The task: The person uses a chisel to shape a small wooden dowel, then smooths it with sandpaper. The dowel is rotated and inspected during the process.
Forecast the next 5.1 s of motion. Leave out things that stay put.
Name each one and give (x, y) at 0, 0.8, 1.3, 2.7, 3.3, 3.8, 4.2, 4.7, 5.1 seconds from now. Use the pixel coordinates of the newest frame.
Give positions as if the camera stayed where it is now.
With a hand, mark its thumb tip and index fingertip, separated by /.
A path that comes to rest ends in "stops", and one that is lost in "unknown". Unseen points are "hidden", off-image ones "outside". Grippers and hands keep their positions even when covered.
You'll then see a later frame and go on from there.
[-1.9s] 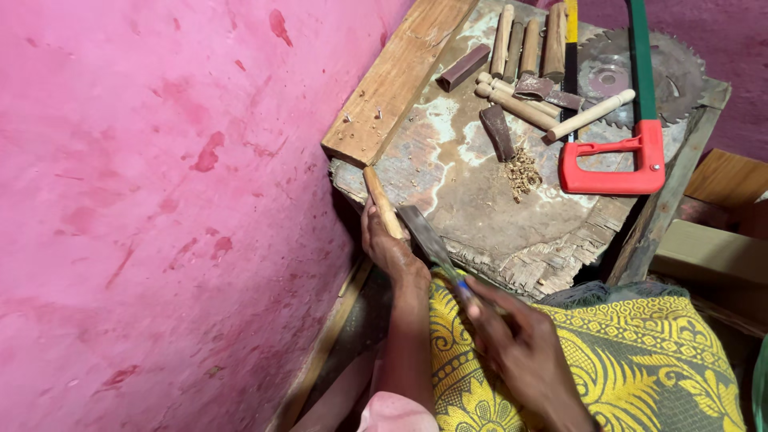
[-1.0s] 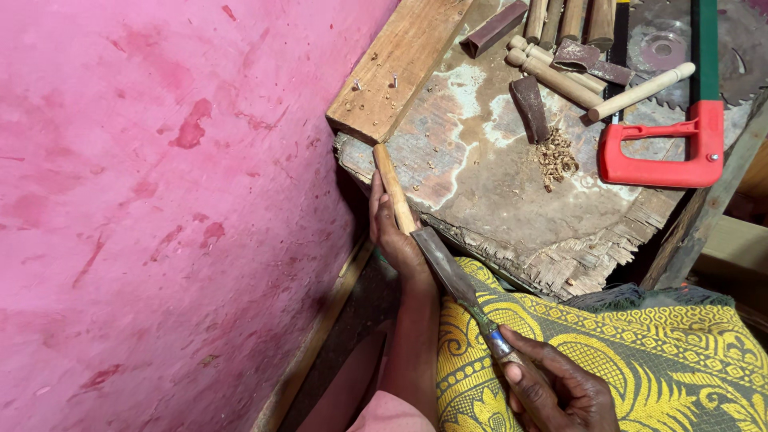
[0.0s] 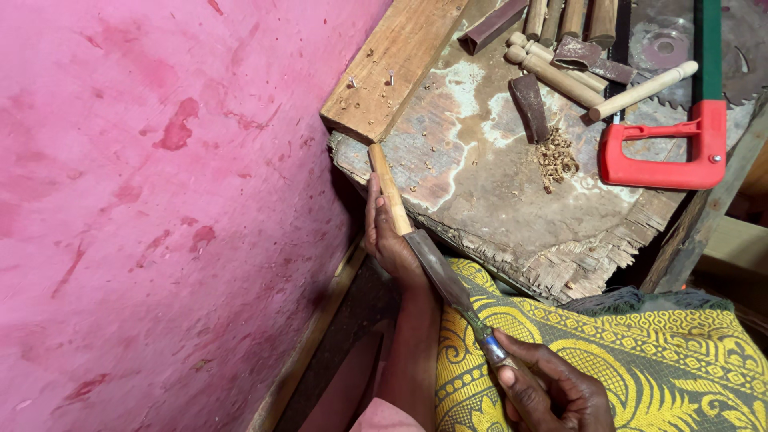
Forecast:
small light wooden dowel: (389, 190) (402, 185) (397, 198) (400, 202) (403, 196) (403, 195) stops
chisel with blue-banded handle: (474, 322) (485, 309) (486, 319) (491, 322) (489, 331) (481, 309) (486, 306) (483, 306) (488, 311)
left hand: (380, 202)/(374, 178) (389, 198)/(379, 174) (396, 206)/(379, 185) (393, 211)/(380, 186) (390, 207)/(385, 181) (395, 206)/(388, 180) (396, 209)/(390, 184) (398, 208)/(390, 186) (399, 215)/(389, 190)
right hand: (505, 378)/(499, 344) (507, 359)/(503, 320) (511, 370)/(506, 335) (517, 369)/(506, 334) (518, 385)/(509, 352) (508, 358)/(502, 330) (511, 359)/(504, 328) (508, 361)/(499, 329) (507, 337)/(499, 308)

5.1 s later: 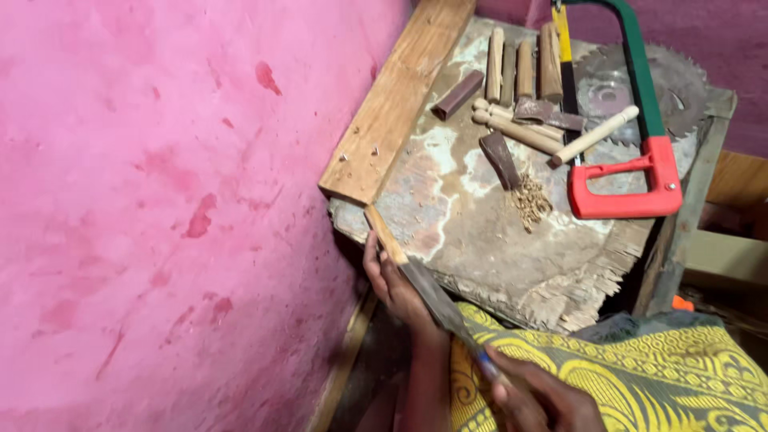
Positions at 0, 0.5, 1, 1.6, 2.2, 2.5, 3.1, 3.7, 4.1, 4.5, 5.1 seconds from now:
chisel with blue-banded handle: (467, 338) (460, 328) (464, 333) (463, 327) (457, 316) (458, 320) (449, 302) (456, 310) (457, 305) (450, 299) (467, 329)
right hand: (485, 360)/(477, 335) (485, 371)/(476, 351) (481, 366)/(477, 345) (488, 376)/(486, 349) (473, 348)/(472, 312) (479, 361)/(478, 324) (478, 345)/(474, 322) (476, 343)/(476, 310) (475, 338)/(476, 308) (466, 326)/(469, 303) (489, 373)/(483, 346)

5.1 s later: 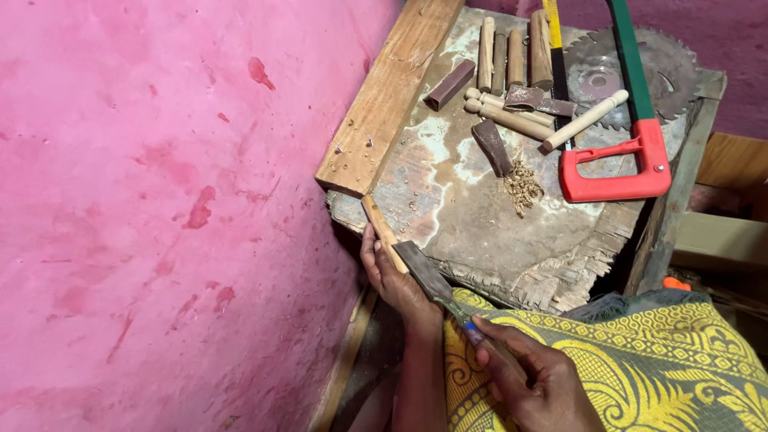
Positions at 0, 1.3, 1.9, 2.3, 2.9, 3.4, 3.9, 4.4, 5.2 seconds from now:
chisel with blue-banded handle: (457, 312) (448, 307) (442, 298) (434, 284) (448, 310) (451, 320) stops
right hand: (478, 354)/(473, 328) (463, 329)/(460, 299) (464, 330)/(465, 308) (453, 317)/(449, 297) (461, 340)/(463, 319) (478, 363)/(475, 333) (472, 363)/(470, 337) (478, 364)/(476, 332) (479, 358)/(475, 328)

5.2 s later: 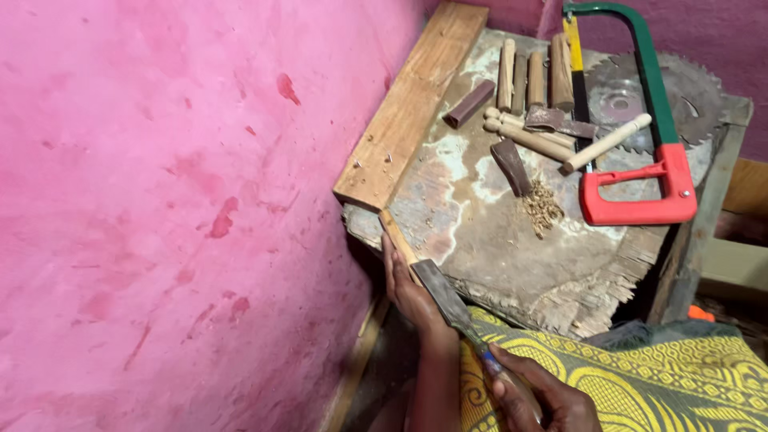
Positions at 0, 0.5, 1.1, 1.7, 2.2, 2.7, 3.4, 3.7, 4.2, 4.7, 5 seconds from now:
chisel with blue-banded handle: (473, 337) (476, 338) (469, 328) (471, 324) (471, 325) (472, 325) (478, 317) (467, 328) (468, 326) (463, 315) (459, 300)
left hand: (393, 256)/(382, 233) (399, 256)/(389, 233) (399, 258)/(388, 233) (398, 257)/(386, 235) (397, 260)/(388, 234) (390, 264)/(383, 241) (392, 266)/(385, 249) (397, 263)/(388, 246) (396, 259)/(390, 231) stops
right hand: (499, 379)/(494, 348) (494, 380)/(495, 345) (486, 363)/(491, 336) (489, 362)/(487, 327) (488, 357)/(486, 326) (484, 348)/(481, 316) (497, 359)/(497, 332) (488, 367)/(488, 343) (491, 364)/(489, 343) (486, 352)/(492, 328) (490, 349)/(488, 332)

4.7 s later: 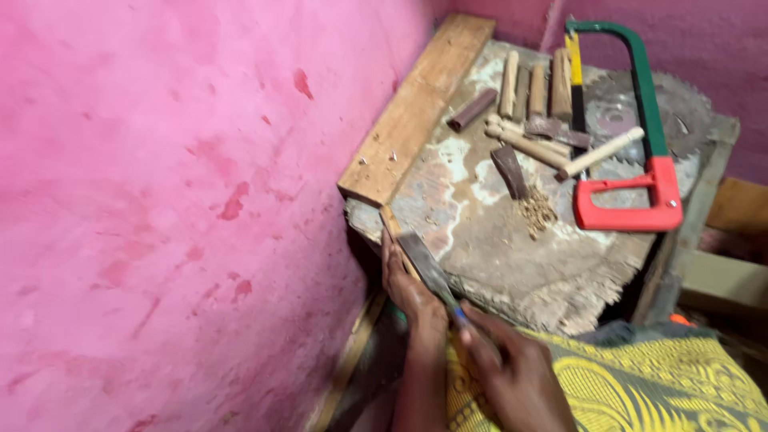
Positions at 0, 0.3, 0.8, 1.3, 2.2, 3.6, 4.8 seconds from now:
chisel with blue-banded handle: (450, 302) (447, 290) (457, 311) (453, 305) (441, 273) (464, 323) (471, 305)
right hand: (470, 337)/(476, 317) (474, 336)/(473, 321) (477, 345)/(483, 326) (462, 329)/(467, 298) (453, 298)/(456, 274) (481, 357)/(481, 327) (485, 339)/(479, 318)

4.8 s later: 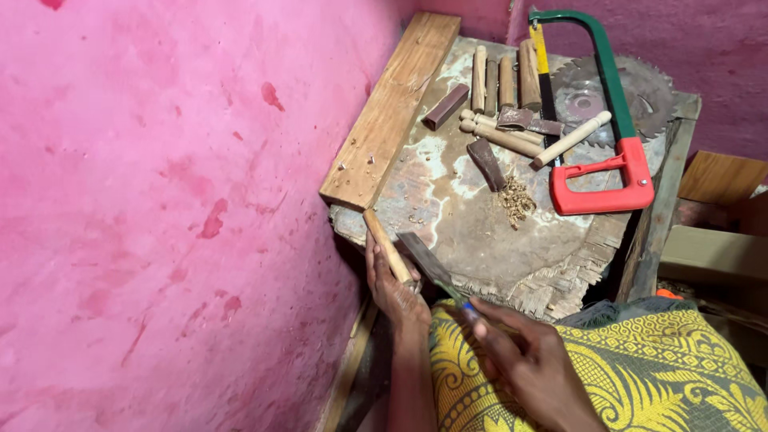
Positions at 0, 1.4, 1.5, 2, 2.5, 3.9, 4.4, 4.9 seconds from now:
chisel with blue-banded handle: (457, 296) (446, 315) (444, 315) (447, 318) (450, 319) (434, 294) (433, 292) (443, 294)
right hand: (473, 328)/(467, 309) (465, 352)/(470, 324) (459, 344)/(463, 313) (461, 348)/(457, 315) (463, 343)/(460, 314) (456, 322)/(461, 301) (450, 319)/(456, 294) (463, 331)/(456, 308)

